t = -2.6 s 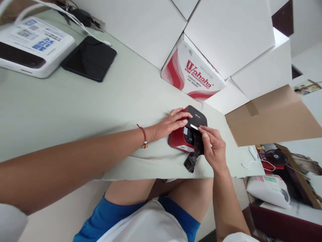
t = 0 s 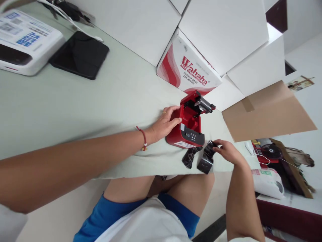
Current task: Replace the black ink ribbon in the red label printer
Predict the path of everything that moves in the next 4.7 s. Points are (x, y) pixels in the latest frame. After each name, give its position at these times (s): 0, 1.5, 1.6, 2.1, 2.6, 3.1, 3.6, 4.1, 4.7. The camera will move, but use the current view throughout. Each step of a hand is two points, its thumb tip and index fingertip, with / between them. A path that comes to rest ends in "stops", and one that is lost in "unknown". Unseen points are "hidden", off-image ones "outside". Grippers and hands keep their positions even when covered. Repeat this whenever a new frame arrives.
red label printer with black lid: (189, 124) (186, 116) (185, 116) (185, 118) (189, 125) (187, 127) (187, 125) (187, 122) (188, 122)
black ink ribbon roll with trailing strip: (207, 154) (199, 143) (199, 143) (201, 146) (192, 135) (192, 135) (192, 135) (196, 137) (216, 132)
left hand: (180, 119)/(181, 108) (188, 148)/(194, 142) (189, 146)/(194, 143) (189, 147)/(195, 147) (185, 133)/(192, 122) (180, 128)/(185, 109) stops
right hand: (214, 147)/(212, 145) (188, 126)/(184, 127) (188, 123)/(184, 125) (202, 106)/(197, 105) (198, 127)/(190, 124) (197, 138)/(190, 130) (196, 148)/(190, 141) (191, 125)/(184, 120) (226, 133)/(224, 127)

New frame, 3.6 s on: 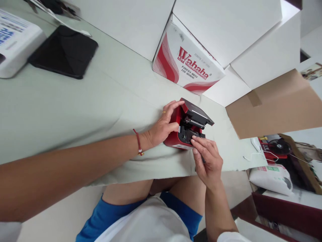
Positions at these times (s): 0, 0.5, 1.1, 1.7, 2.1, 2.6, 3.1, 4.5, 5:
black ink ribbon roll with trailing strip: (191, 135) (196, 136) (218, 131) (203, 154) (203, 155) (198, 137) (194, 141) (193, 144) (191, 146)
left hand: (176, 128)/(183, 104) (176, 127)/(182, 105) (178, 126)/(181, 106) (178, 127)/(181, 107) (178, 127)/(181, 107) (178, 127)/(182, 106) (179, 128)/(186, 112) (179, 121)/(180, 104) (180, 129)/(185, 103)
right hand: (196, 150)/(188, 143) (190, 124)/(183, 118) (229, 132)/(227, 125) (207, 141)/(206, 137) (208, 148)/(204, 143) (205, 129)/(200, 121) (189, 124)/(181, 122) (202, 126)/(192, 125) (200, 149)/(193, 144)

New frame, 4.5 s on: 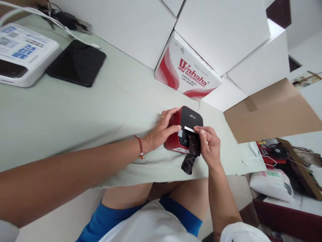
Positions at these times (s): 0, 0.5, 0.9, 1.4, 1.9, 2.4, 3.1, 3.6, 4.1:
black ink ribbon roll with trailing strip: (193, 148) (191, 150) (191, 149) (195, 145) (207, 140) (202, 160) (201, 150) (196, 140) (194, 141)
left hand: (180, 126)/(181, 110) (181, 133)/(186, 109) (179, 132)/(184, 108) (181, 131)/(182, 111) stops
right hand: (202, 130)/(192, 129) (200, 153)/(193, 147) (199, 152)/(193, 149) (191, 128)/(185, 124) (217, 135)/(214, 127) (206, 146)/(203, 142) (205, 144)/(199, 137) (194, 129)/(185, 125) (189, 128)/(182, 126)

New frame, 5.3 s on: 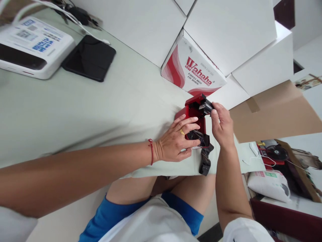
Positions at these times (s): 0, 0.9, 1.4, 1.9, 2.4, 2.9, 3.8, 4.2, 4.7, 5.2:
black ink ribbon roll with trailing strip: (203, 143) (201, 135) (201, 135) (201, 135) (201, 135) (200, 132) (204, 155) (204, 154) (232, 165) (201, 139)
left hand: (189, 147)/(199, 144) (185, 129)/(194, 121) (185, 126)/(187, 110) (186, 127)/(190, 101) (184, 125)/(189, 108) stops
right hand: (213, 111)/(210, 102) (206, 128)/(197, 127) (201, 148)/(196, 140) (199, 147)/(197, 139) (201, 123)/(196, 122) (197, 125)/(191, 118) (208, 146)/(206, 138) (210, 143)/(210, 140) (240, 161)/(231, 153) (199, 123)/(193, 121)

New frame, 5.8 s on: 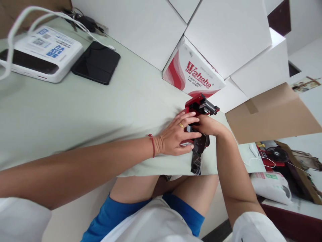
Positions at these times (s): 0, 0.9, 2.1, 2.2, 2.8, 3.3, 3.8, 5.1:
black ink ribbon roll with trailing strip: (199, 143) (199, 145) (197, 144) (198, 144) (200, 142) (200, 137) (217, 145) (203, 139)
left hand: (190, 145)/(200, 136) (191, 137)/(201, 123) (188, 127)/(189, 109) stops
right hand: (193, 127)/(188, 129) (208, 126)/(198, 124) (201, 148)/(197, 141) (200, 148)/(197, 140) (212, 132)/(205, 132) (194, 127)/(187, 124) (224, 134)/(222, 132) (209, 130)/(202, 124)

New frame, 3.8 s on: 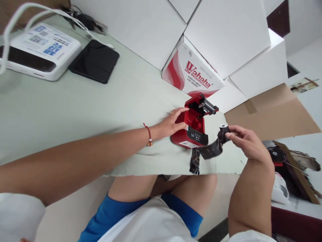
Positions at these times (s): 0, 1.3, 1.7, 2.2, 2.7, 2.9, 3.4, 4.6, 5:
black ink ribbon roll with trailing strip: (216, 145) (201, 139) stops
left hand: (187, 126)/(190, 110) (187, 126)/(189, 108) (187, 127)/(188, 109) (186, 127)/(189, 109) (187, 126)/(188, 106) (187, 123)/(189, 105) (187, 122)/(192, 121) unknown
right hand: (223, 134)/(220, 131) (208, 130)/(201, 124) (196, 126)/(189, 124) (196, 116)/(191, 116) (209, 113)/(207, 106) (208, 121)/(205, 115) (207, 129)/(196, 127) (202, 148)/(196, 142) (204, 122)/(200, 125)

